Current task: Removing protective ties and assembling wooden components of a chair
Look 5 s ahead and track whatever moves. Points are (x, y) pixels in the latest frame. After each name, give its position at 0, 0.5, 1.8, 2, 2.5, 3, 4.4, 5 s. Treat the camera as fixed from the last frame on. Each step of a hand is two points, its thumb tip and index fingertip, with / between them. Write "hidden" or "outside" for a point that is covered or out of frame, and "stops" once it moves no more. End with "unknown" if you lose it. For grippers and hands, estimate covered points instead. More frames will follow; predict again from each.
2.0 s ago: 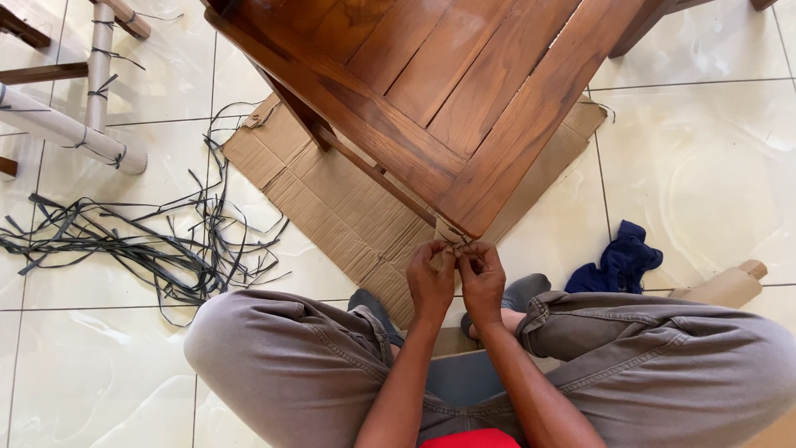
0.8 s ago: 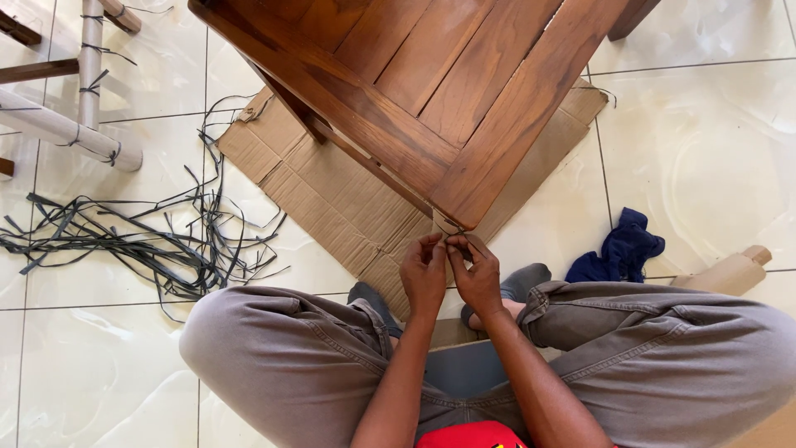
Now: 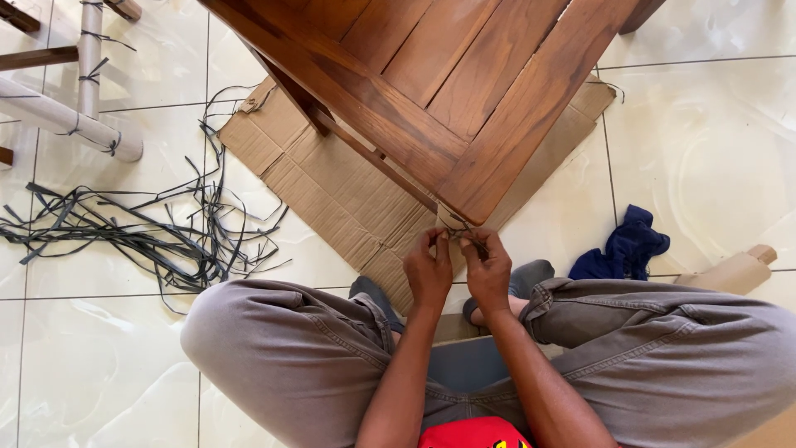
black plastic tie: hidden hidden hidden hidden hidden hidden (262, 241) (325, 224)
left hand: (442, 236)/(444, 230) (439, 230)/(439, 228) (455, 236)/(452, 233) (452, 238)/(449, 234) (444, 238)/(437, 231) (419, 199)/(417, 195) (290, 242)/(278, 237) (352, 224)/(356, 217)
right hand: (467, 241)/(466, 234) (471, 248)/(474, 243) (488, 249)/(483, 238) (490, 244)/(488, 236) (493, 222)/(493, 213) (493, 198)/(491, 189) (406, 289)/(408, 272) (399, 271)/(402, 259)

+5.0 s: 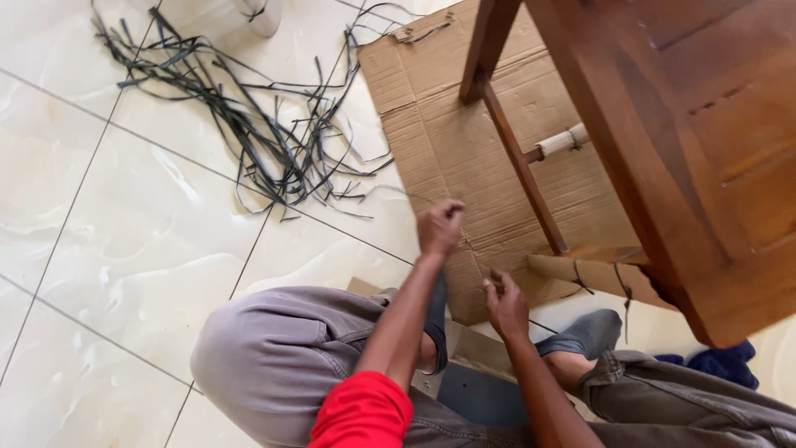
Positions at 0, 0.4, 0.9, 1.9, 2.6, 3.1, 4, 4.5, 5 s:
black plastic tie: (429, 202) (491, 232) (519, 273) (536, 272) (516, 267) (516, 269) (527, 287) (528, 282) (521, 279)
left hand: (457, 213)/(464, 208) (523, 265)/(520, 254) (540, 278)/(534, 263) (509, 241)/(507, 232) (512, 258)/(515, 253) (512, 264)/(511, 263) (539, 286)/(534, 282) (523, 282)/(519, 277) (521, 283)/(517, 277)
right hand: (486, 283)/(490, 270) (502, 276)/(517, 252) (514, 281)/(516, 271) (614, 302)/(613, 308) (602, 279)/(596, 285) (556, 282)/(560, 286) (522, 289)/(517, 294) (541, 296)/(539, 290) (527, 280)/(533, 280)

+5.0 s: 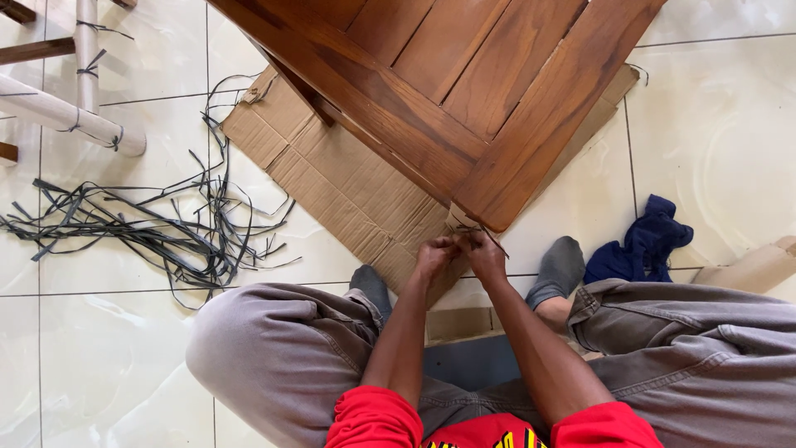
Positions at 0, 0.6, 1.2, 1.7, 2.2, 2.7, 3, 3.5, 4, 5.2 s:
left hand: (461, 245)/(458, 242) (456, 247)/(454, 243) (451, 246)/(446, 247) (448, 234)/(445, 239) (450, 234)/(450, 234) (455, 244)/(454, 232) (455, 245)/(452, 236) (447, 240)/(446, 235) (441, 233)/(442, 231) (460, 248)/(461, 243)
right hand: (457, 241)/(465, 239) (464, 241)/(467, 238) (456, 248)/(458, 242) (458, 245)/(463, 246) (460, 240)/(459, 239) (459, 243)/(462, 238) (458, 242)/(461, 238) (473, 239)/(474, 238) (477, 234)/(477, 234) (462, 251)/(462, 250)

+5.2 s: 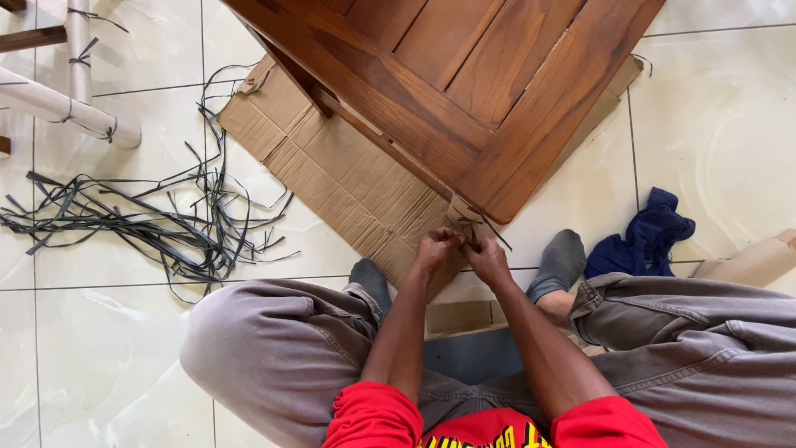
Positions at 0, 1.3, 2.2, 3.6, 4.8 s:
right hand: (462, 245)/(462, 243) (463, 234)/(465, 231) (461, 231)/(466, 230) (470, 229)/(475, 231) (464, 232)/(464, 229)

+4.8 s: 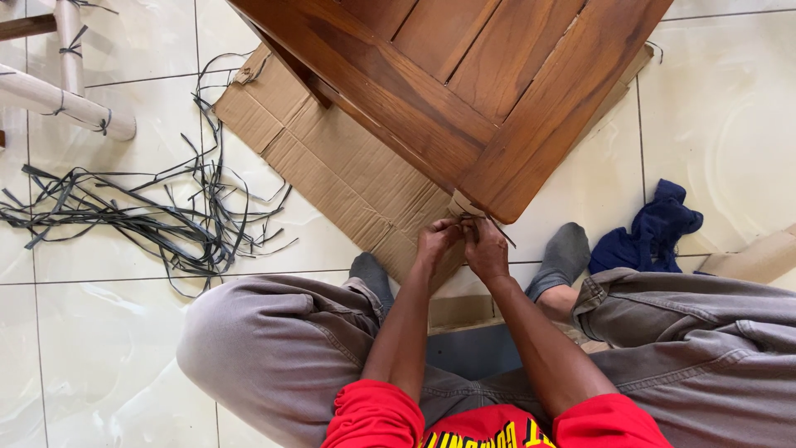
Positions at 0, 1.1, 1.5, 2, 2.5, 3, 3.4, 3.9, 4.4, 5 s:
right hand: (463, 228)/(464, 224) (463, 225)/(467, 226) (463, 226)/(467, 227) (465, 224)/(469, 225) (476, 227)/(477, 223) stops

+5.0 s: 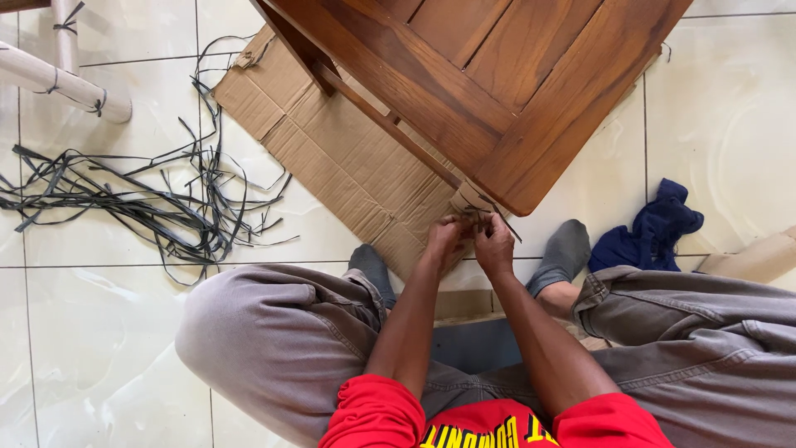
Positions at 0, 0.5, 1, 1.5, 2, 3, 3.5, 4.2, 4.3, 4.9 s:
wooden chair: (480, 68) (480, 68) (480, 68) (480, 68) (480, 68) outside outside outside outside outside
flat cardboard sheet: (376, 159) (376, 159) (376, 159) (376, 159) (376, 159) (395, 162) (421, 93) (457, 156) (457, 168) (457, 168)
black plastic tie: (470, 217) (473, 217) (472, 215) (473, 213) (627, 101) stops
left hand: (463, 226)/(468, 219) (461, 226)/(465, 219) (465, 227)/(465, 215) (456, 217)/(457, 213) (418, 160)/(418, 161) outside outside (268, 18)/(233, 5) (278, 34)/(248, 28) (285, 55)/(267, 59)
right hand: (480, 227)/(478, 223) (476, 223)/(476, 222) (475, 226)/(475, 223) (494, 214)/(493, 212) (627, 133)/(616, 110) (562, 120)/(637, 63) outside outside outside outside

